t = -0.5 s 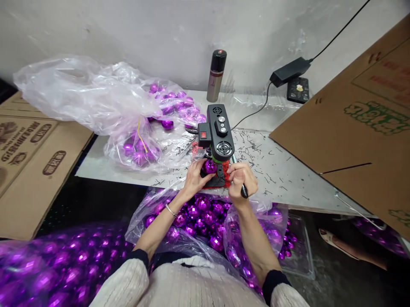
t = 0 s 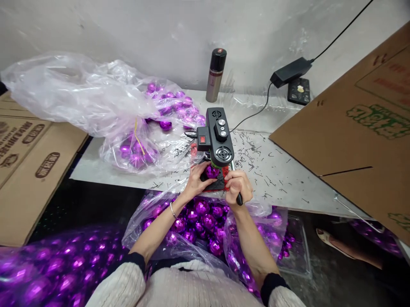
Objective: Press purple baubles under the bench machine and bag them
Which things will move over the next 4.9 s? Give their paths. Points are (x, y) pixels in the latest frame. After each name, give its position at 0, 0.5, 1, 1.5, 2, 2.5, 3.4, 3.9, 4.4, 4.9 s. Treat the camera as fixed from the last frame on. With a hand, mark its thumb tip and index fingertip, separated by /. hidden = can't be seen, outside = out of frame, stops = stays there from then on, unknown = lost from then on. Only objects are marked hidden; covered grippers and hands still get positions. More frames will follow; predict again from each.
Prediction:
purple faceted bauble: (212, 171) (211, 171) (211, 173) (187, 203) hidden hidden hidden hidden hidden hidden
purple faceted bauble: (166, 125) (166, 125) (166, 125) (166, 125) (166, 125) (170, 124) (193, 169) (208, 170) (212, 171) (212, 171)
black drill press lever: (239, 198) (239, 198) (235, 198) (243, 197) (242, 197) (242, 198) (247, 195) (245, 196) (245, 197) (239, 199)
left hand: (216, 179)/(211, 163) (217, 180)/(212, 163) (217, 179)/(212, 162) (194, 206)/(192, 187) (180, 167)/(183, 164) (178, 124)/(171, 119) (195, 167)/(197, 161) (212, 177)/(207, 162) (216, 179)/(211, 162) (217, 180)/(211, 164)
right hand: (233, 181)/(225, 188) (234, 184)/(224, 188) (232, 185)/(223, 188) (239, 179)/(229, 188) (238, 178)/(227, 187) (236, 178)/(227, 188) (241, 174)/(229, 186) (238, 175)/(229, 186) (237, 177)/(228, 187) (235, 184)/(225, 188)

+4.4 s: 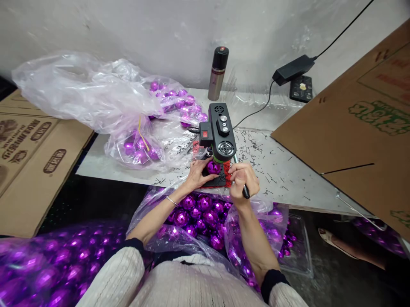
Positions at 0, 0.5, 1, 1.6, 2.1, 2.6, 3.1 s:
wide-open clear bag of baubles: (205, 223) (205, 223) (205, 223) (205, 223) (205, 223) (202, 222) (210, 234)
left hand: (218, 176)/(212, 159) (218, 176)/(213, 161) (218, 176)/(213, 160) (216, 175)/(211, 160) (221, 227)/(229, 214) (227, 230)/(239, 222) (246, 257)/(243, 266)
right hand: (238, 171)/(229, 181) (236, 178)/(226, 183) (236, 179)/(226, 183) (241, 170)/(231, 182) (238, 170)/(229, 177) (236, 170)/(226, 175) (233, 168)/(226, 172)

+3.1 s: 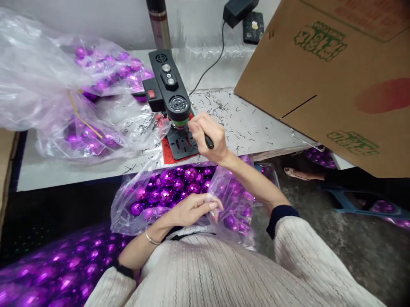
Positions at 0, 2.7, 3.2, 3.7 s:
black drill press lever: (208, 142) (209, 124) stops
wide-open clear bag of baubles: (183, 196) (193, 239) (178, 230) (165, 239)
left hand: (221, 205)/(222, 213) outside outside outside
right hand: (191, 126)/(188, 135) (295, 150)/(280, 140) unknown

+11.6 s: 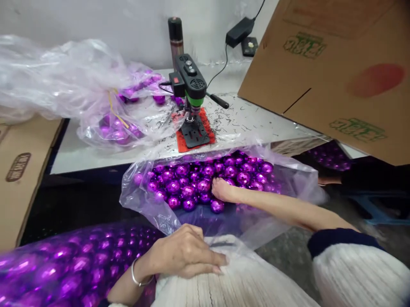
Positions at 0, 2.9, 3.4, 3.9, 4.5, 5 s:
purple faceted bauble: hidden hidden hidden (160, 108) (184, 134) (193, 131)
wide-open clear bag of baubles: (211, 188) (204, 183) stops
clear bauble bag with yellow tie: (86, 90) hidden (57, 82) (79, 87) stops

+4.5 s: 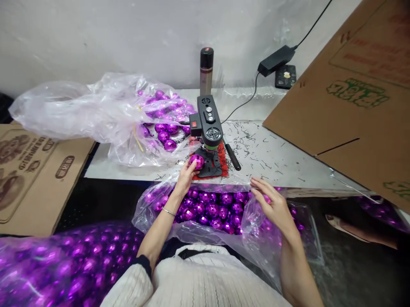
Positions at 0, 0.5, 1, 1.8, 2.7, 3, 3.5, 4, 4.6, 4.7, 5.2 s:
purple faceted bauble: (197, 162) (207, 160) (210, 160) (210, 160) hidden hidden hidden hidden hidden hidden hidden
purple faceted bauble: (170, 146) (170, 146) (170, 146) (170, 146) (173, 143) (189, 154) (207, 159) (210, 160) (211, 160) (210, 159) hidden
black drill press lever: (233, 158) (233, 158) (237, 166) (224, 176) (233, 170) (238, 162) (238, 163) (232, 173) (233, 175) (236, 170) (234, 170)
left hand: (197, 160)/(196, 158) (213, 166)/(206, 153) (215, 167)/(208, 153) (216, 166)/(208, 153) (179, 145)/(174, 138) (184, 151)/(188, 152) (210, 165)/(203, 154) (214, 166)/(207, 154) (216, 166)/(208, 153) (216, 165)/(208, 153) (198, 178)/(192, 161)
right hand: (252, 191)/(247, 182) (247, 191)/(243, 178) (221, 163)/(221, 163) (222, 169)/(219, 173) (228, 156)/(223, 168) (231, 144)/(225, 161) (229, 148)/(224, 162) (226, 160)/(221, 169) (228, 163)/(223, 171) (230, 155)/(224, 167) (228, 156)/(223, 169)

